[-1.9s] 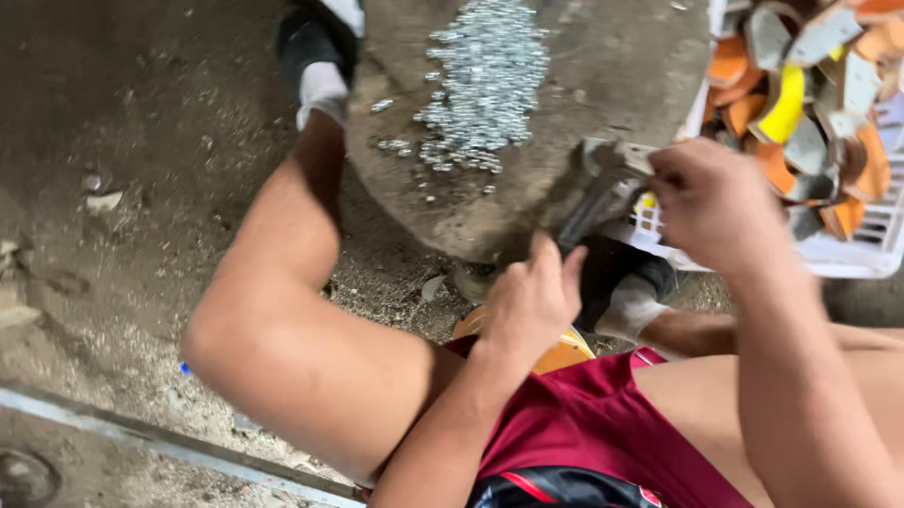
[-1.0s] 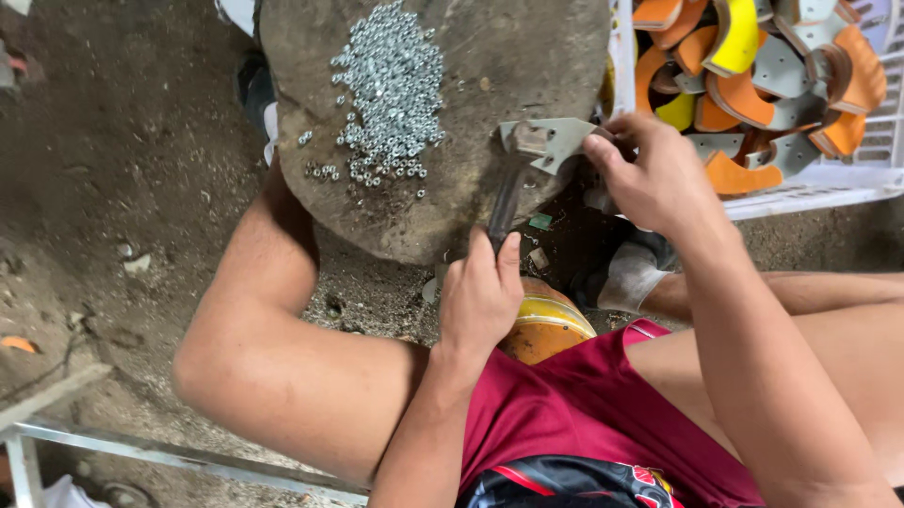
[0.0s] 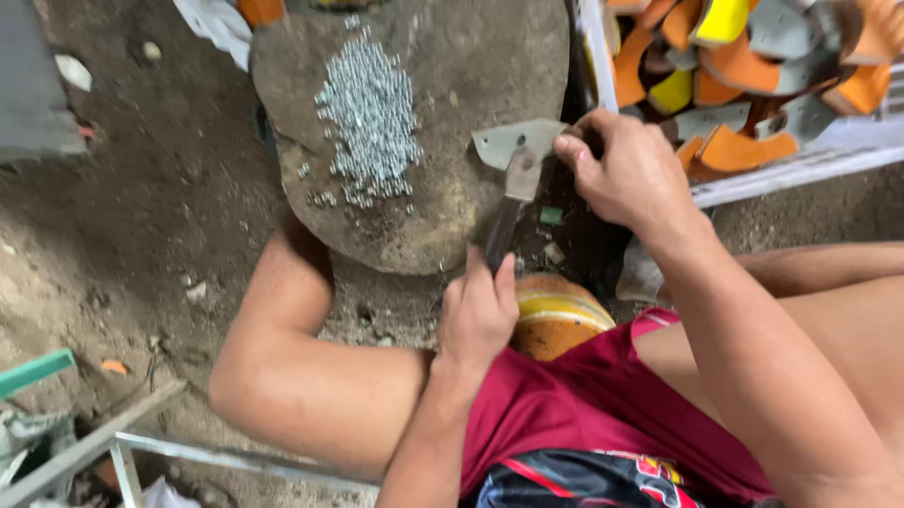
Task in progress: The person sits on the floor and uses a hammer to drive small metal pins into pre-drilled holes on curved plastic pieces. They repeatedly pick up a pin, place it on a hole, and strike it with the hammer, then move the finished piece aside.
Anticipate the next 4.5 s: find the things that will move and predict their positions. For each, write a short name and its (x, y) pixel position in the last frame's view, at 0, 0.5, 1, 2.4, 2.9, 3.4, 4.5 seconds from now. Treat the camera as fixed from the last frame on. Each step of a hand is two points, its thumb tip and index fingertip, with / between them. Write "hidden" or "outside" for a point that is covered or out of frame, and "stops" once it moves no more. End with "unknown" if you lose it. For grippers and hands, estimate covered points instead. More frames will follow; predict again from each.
claw hammer with dark handle: (511, 209) (506, 207) (495, 206) (526, 202) (523, 211) (520, 209) (401, 290)
curved grey and brown piece: (537, 143) (543, 141) (537, 142) hidden (479, 173) (479, 173) (526, 143)
left hand: (507, 249)/(490, 238) (508, 269)/(491, 254) (504, 261)/(491, 264) (523, 250)/(503, 248) (518, 257)/(496, 256) (514, 256)/(496, 261) (458, 275)/(457, 274)
right hand: (562, 143)/(580, 139) (561, 139)/(579, 134) (566, 143)/(582, 136) (381, 139)/(374, 118) (516, 136)/(507, 120) (530, 123)/(550, 85) (538, 146)/(581, 129)

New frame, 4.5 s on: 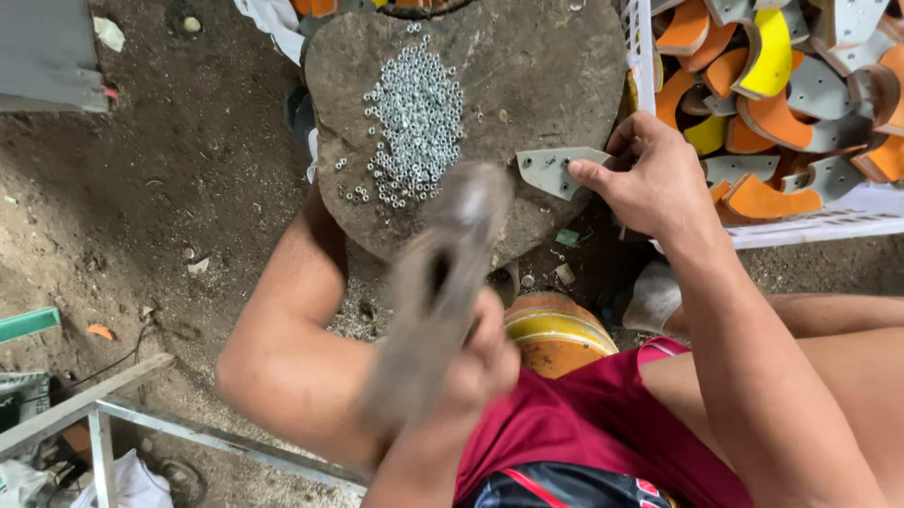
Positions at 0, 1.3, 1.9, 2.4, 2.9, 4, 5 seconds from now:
claw hammer with dark handle: (438, 296) (494, 204) (505, 217) (512, 244) (525, 240) (499, 217) hidden
curved grey and brown piece: (576, 169) (578, 171) (543, 174) (557, 109) hidden hidden hidden
curved grey and orange piece: hidden hidden hidden hidden hidden (586, 179) (551, 162)
left hand: (498, 289)/(492, 287) (501, 252)/(488, 254) (506, 264)/(486, 260) (512, 287)/(502, 289) (518, 284)/(503, 286) (503, 265)/(496, 281) (546, 254)/(534, 260)
right hand: (575, 171)/(617, 160) (574, 167)/(616, 157) (570, 192)/(575, 129) (625, 129)/(652, 96) unknown

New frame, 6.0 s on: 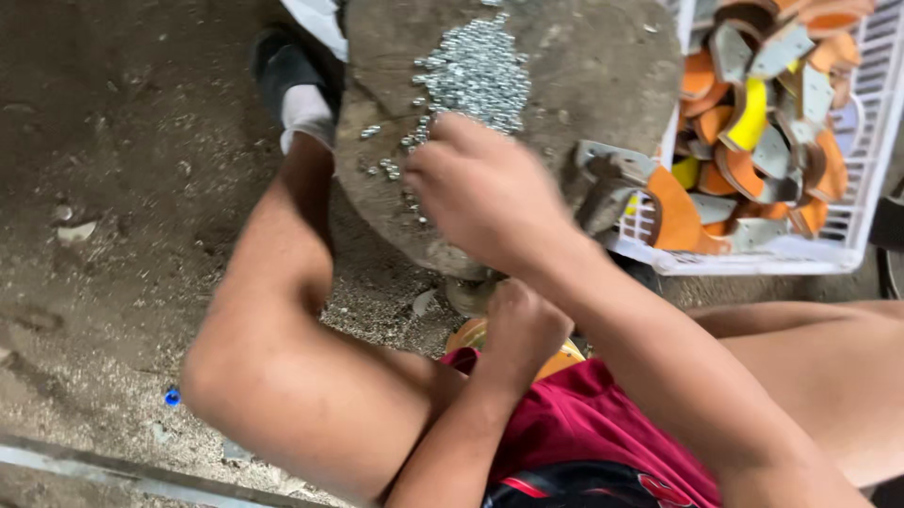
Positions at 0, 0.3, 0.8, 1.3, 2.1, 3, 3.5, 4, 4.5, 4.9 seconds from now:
claw hammer with dark handle: (599, 205) (582, 209) (574, 210) (575, 208) (586, 314) (455, 302) (561, 202) (591, 195) (621, 189) (620, 188)
curved grey and orange piece: (653, 181) (653, 181) (653, 181) (653, 181) (649, 177) (629, 175) (622, 176) (650, 179) stops
left hand: (576, 281)/(563, 275) (576, 254)/(546, 254) (572, 257)/(545, 259) (570, 258)/(541, 257) (630, 315)/(603, 289) (594, 308)/(567, 302) (554, 258)/(529, 260) (574, 271)/(552, 268) (580, 284)/(574, 280) (574, 280)/(556, 252)
right hand: (437, 181)/(437, 172) (642, 164)/(644, 151) (623, 181)/(626, 161) (627, 180)/(637, 147) (639, 183)/(638, 180) (640, 181)/(639, 179) (638, 186)/(635, 182) (520, 205)/(517, 185) (426, 164)/(415, 153) (441, 163)/(429, 153)

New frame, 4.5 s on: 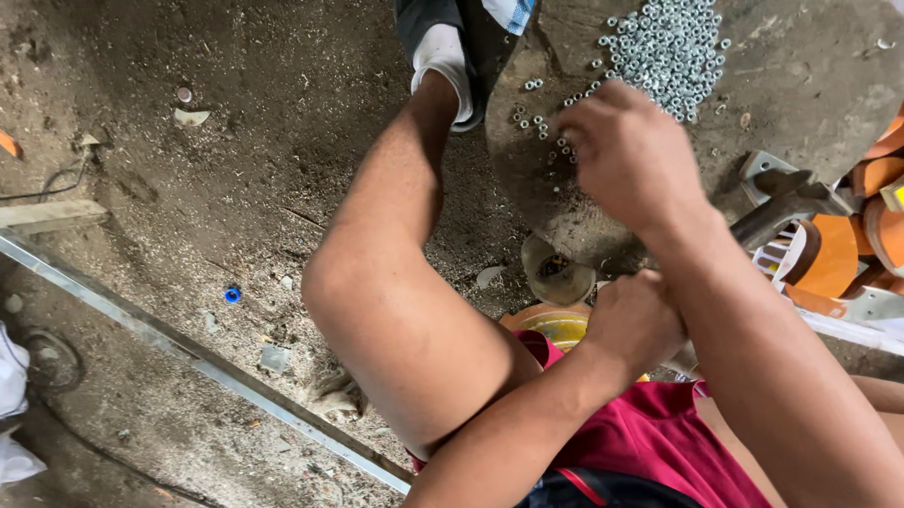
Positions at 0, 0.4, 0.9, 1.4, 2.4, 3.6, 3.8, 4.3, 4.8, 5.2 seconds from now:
claw hammer with dark handle: (770, 214) (775, 213) (763, 213) (721, 225) (710, 219) (736, 254) (681, 219) (710, 245) (775, 220) (768, 230)
curved grey and orange piece: (819, 214) (819, 214) (819, 214) (819, 214) (819, 214) (783, 201) (782, 201) (794, 208) (834, 221) (834, 221)
left hand: (687, 301)/(677, 296) (687, 295)/(670, 261) (690, 299)/(667, 296) (701, 270)/(661, 255) (692, 268)/(654, 252) (710, 316)/(685, 310) (664, 282)/(634, 268) (688, 293)/(647, 279) (698, 300)/(665, 284) (692, 317)/(667, 298)
right hand: (577, 133)/(567, 120) (589, 137)/(579, 124) (581, 145)/(589, 131) (818, 211)/(833, 205) (827, 205)/(840, 191) (795, 206)/(782, 209) (794, 206)/(782, 211) (818, 207)/(827, 201) (610, 155)/(598, 141) (596, 157)/(598, 147)

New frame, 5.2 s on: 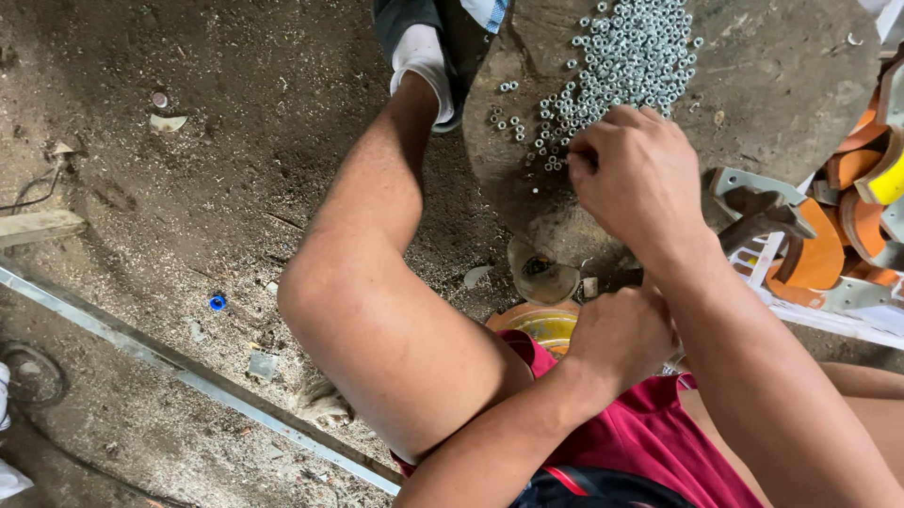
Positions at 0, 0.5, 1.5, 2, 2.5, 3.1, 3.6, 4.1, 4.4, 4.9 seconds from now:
claw hammer with dark handle: (746, 226) (712, 244) (697, 251) (777, 238) (746, 213) (614, 285) (635, 231) (657, 247) (659, 262) (668, 260)
curved grey and orange piece: (802, 214) (802, 214) (802, 214) (817, 210) (798, 209) (795, 207) (875, 155) hidden hidden hidden
curved grey and orange piece: (833, 296) (833, 296) (833, 296) (833, 296) (833, 296) (833, 296) (833, 296) (833, 296) (833, 296) (829, 251)
left hand: (674, 314)/(650, 296) (678, 291)/(641, 286) (669, 295)/(630, 287) (760, 331)/(712, 303) (734, 320)/(697, 293) (689, 274)/(656, 266) (632, 291)/(614, 284) (644, 298)/(617, 305) (650, 310)/(624, 310) (659, 307)/(630, 308)
right hand: (574, 157)/(576, 147) (751, 178)/(754, 155) (793, 174)/(827, 167) (755, 200)/(781, 210) (747, 202)/(775, 208) (749, 200)/(774, 210) (804, 168)/(825, 143) unknown

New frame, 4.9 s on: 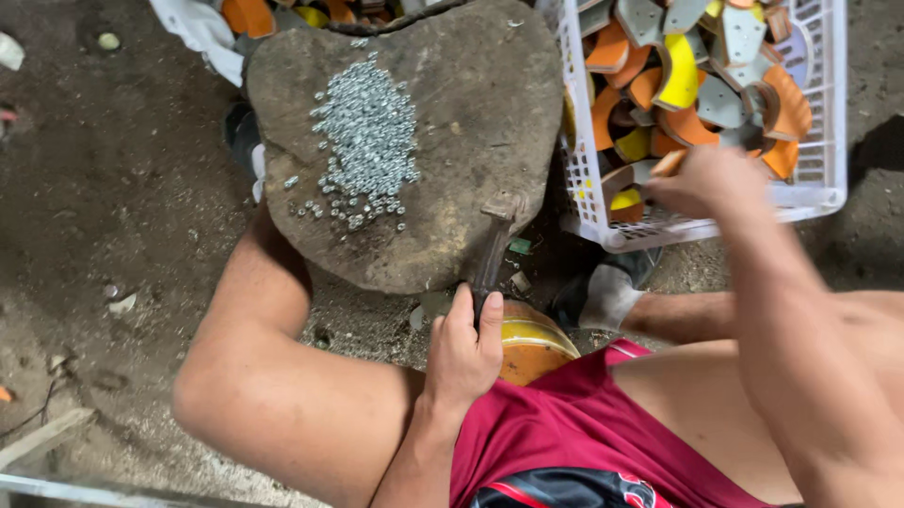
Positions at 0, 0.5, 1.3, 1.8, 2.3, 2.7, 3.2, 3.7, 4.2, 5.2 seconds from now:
claw hammer with dark handle: (493, 251) (465, 238) (497, 223) (512, 219) (525, 185) (525, 185) (501, 225) (496, 226) (491, 224) (401, 376)
curved grey and orange piece: (661, 169) (538, 180) (538, 180) (514, 191) (514, 191) (514, 191) (514, 191) (514, 191) (538, 178) (546, 181)
left hand: (496, 295)/(489, 303) (474, 286)/(464, 296) (496, 268)/(481, 280) (511, 270)/(491, 281) (507, 278)/(490, 263) (507, 273)/(497, 273) (500, 269)/(483, 278) (498, 274)/(476, 271) (495, 274)/(476, 272) (498, 308)/(485, 290)
right hand: (635, 188)/(687, 182) (591, 252)/(556, 236) (556, 207)/(572, 162) (562, 165)/(568, 140) (365, 208)/(361, 200) (359, 215)/(358, 200) (541, 180)/(544, 166) (536, 180)/(530, 165) (557, 179)/(562, 172) (554, 181)/(559, 181)

